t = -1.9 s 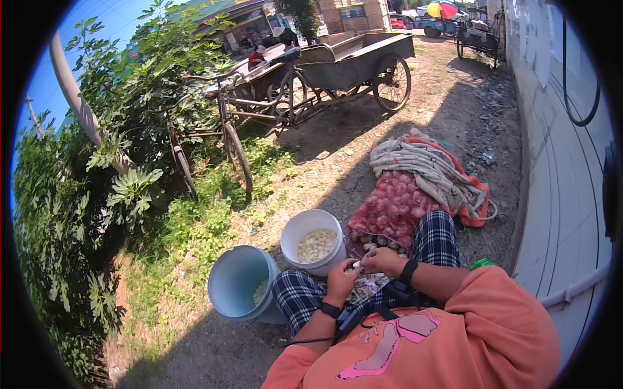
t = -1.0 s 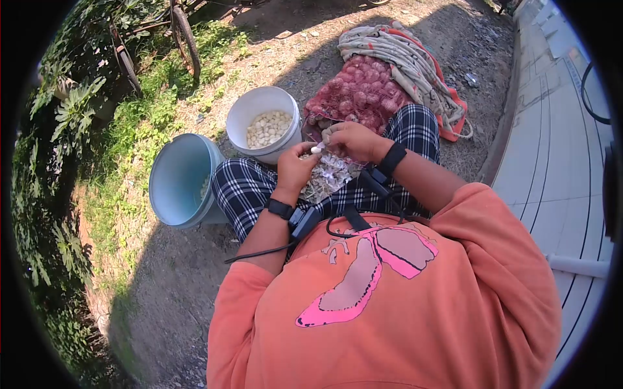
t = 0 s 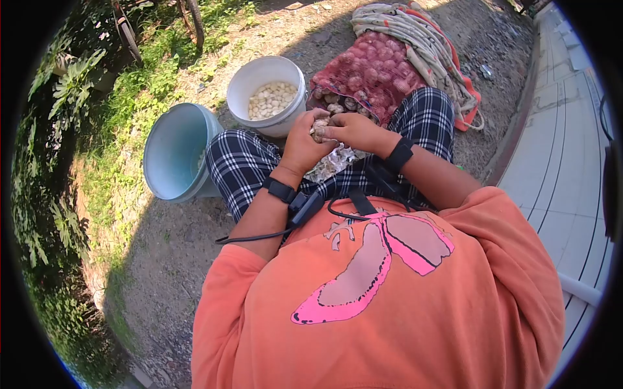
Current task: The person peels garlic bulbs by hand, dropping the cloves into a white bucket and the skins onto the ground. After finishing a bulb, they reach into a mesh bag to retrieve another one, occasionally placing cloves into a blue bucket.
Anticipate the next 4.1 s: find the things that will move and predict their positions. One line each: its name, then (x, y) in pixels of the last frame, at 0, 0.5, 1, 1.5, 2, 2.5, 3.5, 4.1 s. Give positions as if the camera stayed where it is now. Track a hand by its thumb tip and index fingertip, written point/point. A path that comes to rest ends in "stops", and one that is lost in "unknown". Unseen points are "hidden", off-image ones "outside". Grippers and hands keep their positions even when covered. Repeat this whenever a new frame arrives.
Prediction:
garlic bulb: (319, 129) (321, 130) (316, 127) (290, 114) (320, 124) (305, 119) (307, 118) (314, 131)
white peeled garlic clove: (343, 127) (344, 131) (344, 135) (346, 126) (262, 60) (217, 97) hidden hidden
left hand: (334, 141)/(325, 116) (334, 142)/(327, 116) (330, 138)/(323, 113) (294, 115)/(293, 102) (331, 133)/(325, 120) (319, 117)/(314, 110) (314, 121)/(308, 114) (323, 135)/(317, 132)
right hand: (324, 131)/(330, 134) (321, 133)/(329, 134) (332, 126)/(331, 134) (341, 109)/(348, 124) (244, 52)/(243, 63) (196, 92)/(195, 108) (321, 120)/(325, 115) (327, 130)/(331, 127)

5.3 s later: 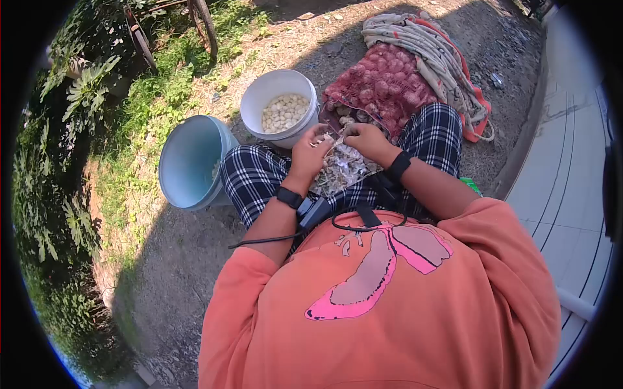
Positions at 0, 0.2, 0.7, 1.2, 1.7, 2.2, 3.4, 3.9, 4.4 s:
garlic bulb: (319, 141) (321, 143) (324, 148) (327, 156) (330, 145) (328, 151) (315, 152) hidden hidden
dry garlic stem: (336, 142) (335, 136) (354, 113) hidden hidden hidden hidden hidden hidden
pale garlic clove: hidden hidden hidden hidden hidden hidden (339, 126) (335, 133) (331, 137)
left hand: (331, 142)/(326, 127) (334, 145)/(326, 126) (338, 147)/(330, 131) (334, 147)/(331, 138) (345, 160)/(335, 131) (342, 160)/(333, 138) (316, 139)/(311, 133) (338, 138)/(336, 127) (334, 143)/(331, 134)
right hand: (343, 140)/(346, 137) (342, 137)/(346, 135) (360, 104)/(360, 110) (490, 89)/(490, 93) (463, 79)/(454, 74) (327, 147)/(327, 152) (345, 126)/(341, 130) (339, 129)/(333, 133) (338, 138)/(337, 138)

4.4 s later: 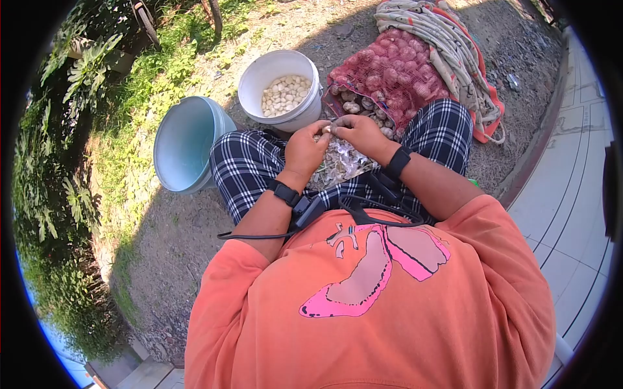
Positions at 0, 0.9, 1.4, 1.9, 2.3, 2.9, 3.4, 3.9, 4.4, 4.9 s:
pale garlic clove: (328, 128) (330, 131) (332, 140) (325, 126) (327, 136) (328, 130) (331, 127) (354, 131) (351, 133) (349, 133)
left hand: (330, 135)/(328, 124) (334, 140)/(332, 127) (333, 145)/(330, 134) (329, 128)/(328, 123) (330, 139)/(325, 137) (329, 135)/(330, 128) stops
right hand: (335, 130)/(335, 129) (338, 134)/(337, 135) (337, 142)/(338, 140) (341, 129)/(344, 130) (337, 136)/(338, 133) (345, 132)/(348, 132) (336, 131)/(336, 129) (350, 111)/(335, 124) (343, 122)/(338, 128) (344, 122)/(338, 128)

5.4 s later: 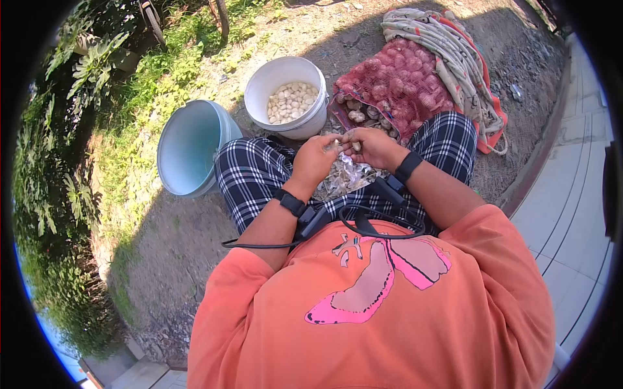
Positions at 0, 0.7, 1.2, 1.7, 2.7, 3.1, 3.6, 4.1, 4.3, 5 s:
pale garlic clove: (356, 146) (326, 120) (301, 101) (181, 117) hidden hidden hidden hidden hidden hidden
left hand: (339, 150)/(339, 138) (342, 163)/(340, 152) (339, 164)/(343, 156) (341, 164)/(346, 157) (341, 155)/(333, 149) (340, 161)/(334, 154) (340, 158)/(332, 152) (337, 152)/(336, 146) (340, 159)/(337, 155) (339, 161)/(332, 156)
right hand: (352, 137)/(345, 140) (357, 123)/(352, 125) (291, 98)/(285, 101) (181, 99)/(186, 101) (346, 155)/(349, 155) (348, 159)/(345, 156) (345, 160)/(344, 155) (348, 148)/(349, 147) (342, 153)/(344, 148) (343, 157)/(342, 157)

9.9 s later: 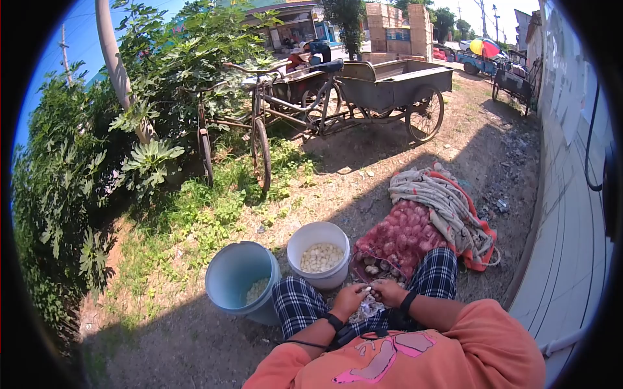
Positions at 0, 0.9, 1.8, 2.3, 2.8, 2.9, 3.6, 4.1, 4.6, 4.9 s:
small garlic clove: (366, 290) (365, 287) (357, 274) (359, 276) (356, 279) (358, 280) (373, 292) hidden hidden hidden
left hand: (367, 292)/(366, 287) (367, 288)/(366, 285) (358, 277)/(358, 273) (361, 279)/(362, 277) (356, 277)/(358, 281) (357, 280)/(358, 284) (367, 287)/(365, 280) stops
right hand: (372, 286)/(371, 288) (370, 284)/(371, 289) (375, 277)/(371, 273) (374, 271)/(370, 272) (363, 281)/(364, 288) (358, 290)/(363, 296) (367, 276)/(365, 289) (367, 284)/(366, 284) stops

